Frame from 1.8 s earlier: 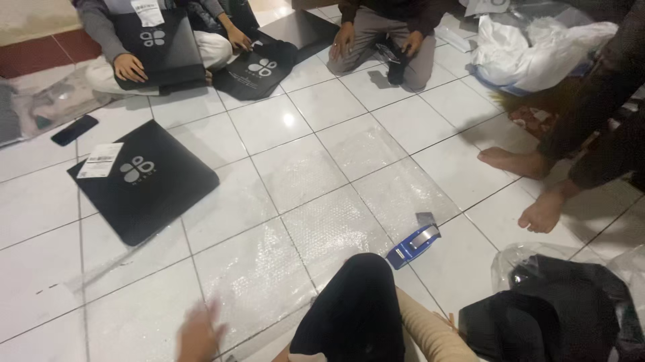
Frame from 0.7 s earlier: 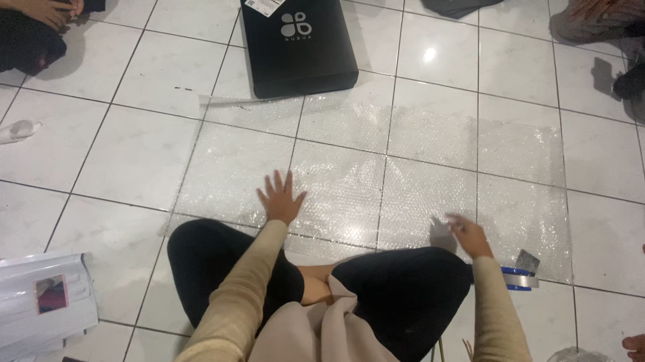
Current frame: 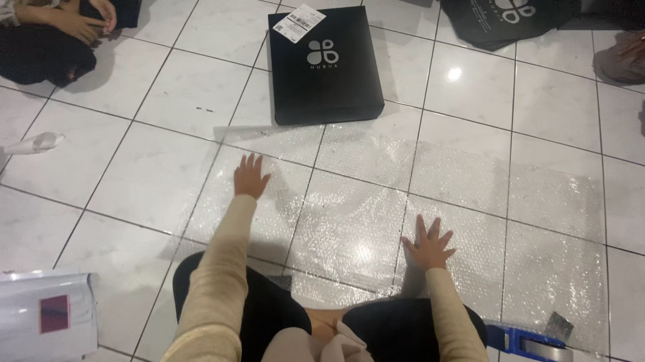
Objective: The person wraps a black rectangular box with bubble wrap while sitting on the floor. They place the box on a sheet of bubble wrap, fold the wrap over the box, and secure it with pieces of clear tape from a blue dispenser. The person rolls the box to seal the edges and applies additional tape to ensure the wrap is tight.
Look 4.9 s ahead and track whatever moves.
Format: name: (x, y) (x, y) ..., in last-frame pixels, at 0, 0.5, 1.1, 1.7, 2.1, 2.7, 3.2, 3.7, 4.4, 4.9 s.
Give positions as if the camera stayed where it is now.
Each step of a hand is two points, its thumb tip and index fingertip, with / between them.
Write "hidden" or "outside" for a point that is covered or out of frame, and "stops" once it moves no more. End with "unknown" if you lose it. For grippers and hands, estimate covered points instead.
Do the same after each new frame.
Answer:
black box with white logo: (324, 64) (324, 64) (324, 64) (324, 64) (324, 64) (333, 62) (346, 69) (366, 115) (371, 225) (363, 219)
clear bubble wrap sheet: (388, 223) (387, 212) (382, 226) (373, 232) stops
white shipping label: (299, 23) (299, 23) (299, 23) (299, 23) (299, 23) (307, 21) (315, 34) (335, 62) (359, 176) (351, 167)
left hand: (273, 174)/(260, 153) (276, 166)/(258, 139) (247, 211)/(224, 176) (246, 218)/(230, 193) (257, 222)/(244, 206) (292, 139)/(293, 139) (288, 88)/(304, 102) (301, 150)/(305, 146) (315, 244)/(307, 228) (305, 239)/(298, 229)
right hand: (401, 239)/(420, 216) (399, 238)/(418, 216) (423, 245)/(457, 234) (402, 226)/(422, 219) (376, 121)/(368, 138) (365, 94)/(358, 100) (383, 96)/(389, 108) (455, 213)/(422, 196) (427, 250)/(416, 249) (419, 249)/(409, 249)

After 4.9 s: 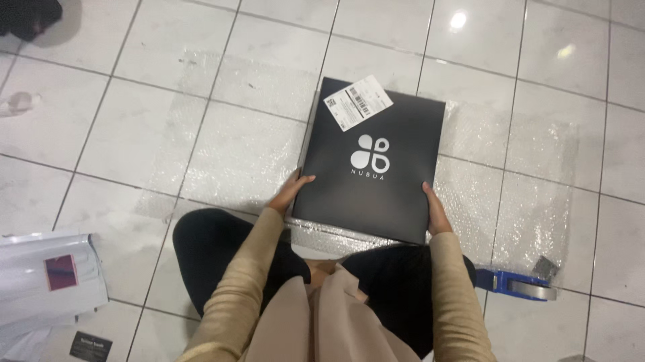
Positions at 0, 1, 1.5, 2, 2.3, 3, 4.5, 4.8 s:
white shipping label: (358, 103) (364, 112) (367, 152) (367, 157) (363, 159) (354, 169) (163, 251) (173, 286)
left hand: (313, 179)/(305, 172) (347, 175)/(332, 148) (348, 143)/(350, 142) (347, 146)/(348, 144) (348, 149)/(347, 148) (341, 175)/(340, 171) (147, 257)/(129, 260) (163, 297)/(160, 301)
right hand: (425, 185)/(415, 186) (376, 108)/(383, 108) (371, 165)/(382, 144) (361, 148)/(363, 146) (358, 152)/(362, 150) (351, 178)/(353, 174) (437, 176)/(430, 180) (434, 176)/(428, 181)

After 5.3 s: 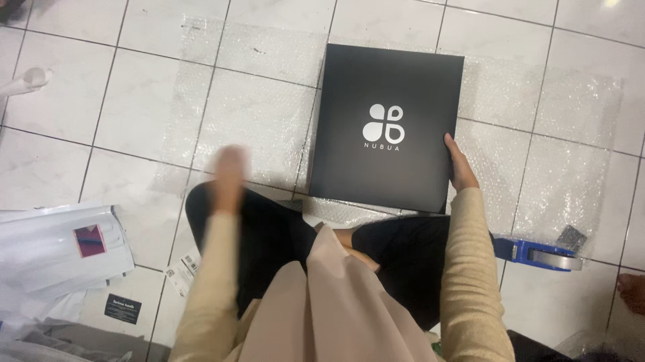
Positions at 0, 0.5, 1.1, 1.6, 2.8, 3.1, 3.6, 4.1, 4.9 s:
black box with white logo: (386, 126) (387, 122) (387, 118) (390, 125) (377, 120) (377, 120) (375, 110) (363, 104) (356, 102)
clear bubble wrap sheet: (384, 132) (384, 132) (384, 132) (380, 132) (433, 133) (433, 133) (436, 127) (433, 122) (429, 122)
left hand: (243, 163)/(241, 153) (327, 118)/(317, 125) (315, 113)/(305, 112) (181, 125)/(156, 124) (458, 213)/(466, 193) (389, 215)/(402, 195) (328, 148)/(313, 118) (327, 101)/(316, 71) (328, 86)/(333, 61)
right hand: (447, 136)/(442, 141) (452, 135)/(439, 139) (450, 133)/(437, 136) (447, 139)/(443, 140) (441, 140)/(444, 143) (443, 141)/(443, 143) (441, 131)/(438, 126) (434, 126)/(430, 121) (416, 142)/(420, 122)

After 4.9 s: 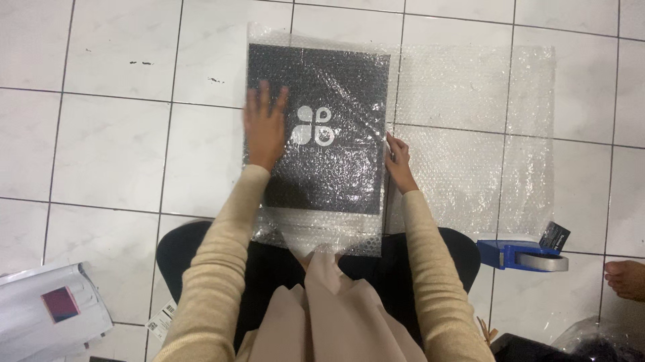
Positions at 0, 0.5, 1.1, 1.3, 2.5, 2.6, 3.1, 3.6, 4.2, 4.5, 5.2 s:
clear bubble wrap sheet: (393, 139) (392, 138) (389, 145) (385, 150) (388, 134) stops
blue tape dispenser: (521, 256) (521, 256) (521, 256) (521, 256) (521, 256) (521, 256) (521, 256) (521, 256) (521, 256) (521, 256) (516, 240)
left hand: (287, 115)/(288, 91) (336, 121)/(332, 91) (360, 123)/(351, 87) (364, 122)/(356, 85) (338, 145)/(320, 110) (338, 142)/(321, 107) (337, 140)/(320, 107) (335, 140)/(318, 107) (332, 144)/(322, 113) (335, 143)/(327, 112) (337, 137)/(327, 107)
right hand: (386, 155)/(387, 136) (382, 158)/(383, 138) (375, 162)/(377, 139) (374, 161)/(375, 137) (375, 174)/(379, 159) (375, 172)/(379, 157) (377, 169)/(380, 150) (375, 169)/(378, 150) (509, 241)/(504, 238) (486, 254)/(494, 254) (488, 245)/(494, 243)

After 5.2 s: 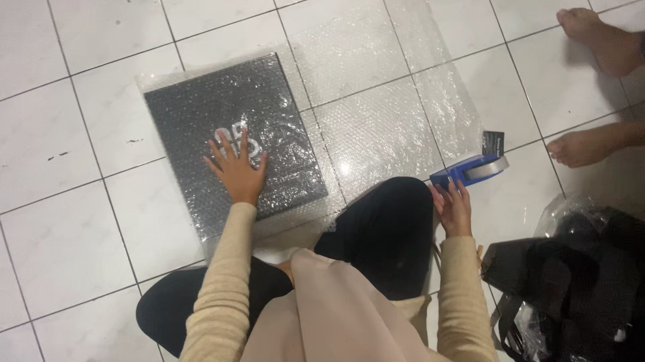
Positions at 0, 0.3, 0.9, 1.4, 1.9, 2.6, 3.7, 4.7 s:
blue tape dispenser: (469, 172) (474, 172) (480, 172) (483, 170) (483, 171) (477, 175) (464, 184) (464, 184)
piece of clear tape: hidden hidden hidden (457, 197) (457, 202) (445, 200) (342, 139) (314, 128)
right hand: (451, 186)/(457, 181) (462, 190)/(461, 183) (481, 187)/(470, 191) (470, 199)/(466, 201) (471, 205)/(459, 208) (458, 196)/(451, 196) (354, 127)/(344, 140) (316, 125)/(314, 126)

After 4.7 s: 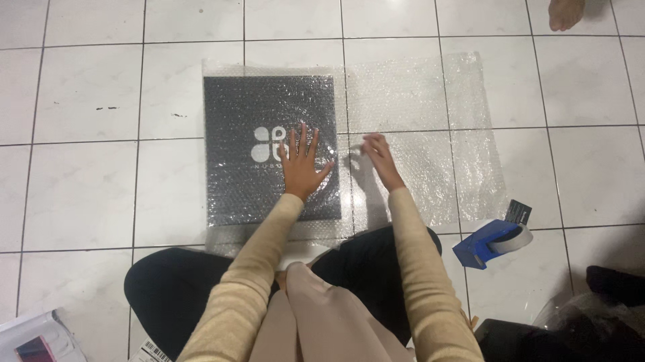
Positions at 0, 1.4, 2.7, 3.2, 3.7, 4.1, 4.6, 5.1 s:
blue tape dispenser: (491, 243) (491, 243) (491, 243) (491, 243) (491, 243) (491, 243) (504, 228) (508, 226)
piece of clear tape: (362, 147) (334, 143) (341, 149) (343, 147) (335, 149) hidden hidden hidden
left hand: (334, 164)/(316, 129) (336, 166)/(320, 131) (340, 170)/(328, 139) (331, 178)/(339, 148) (330, 177)/(334, 142) (348, 172)/(336, 144) (351, 178)/(342, 149) (350, 177)/(340, 149)
right hand: (365, 144)/(361, 145) (329, 143)/(339, 145) (340, 149)/(342, 152) (345, 155)/(346, 149) (432, 192)/(436, 188) (510, 247)/(491, 244) (506, 242)/(491, 242) (489, 256)/(480, 255)

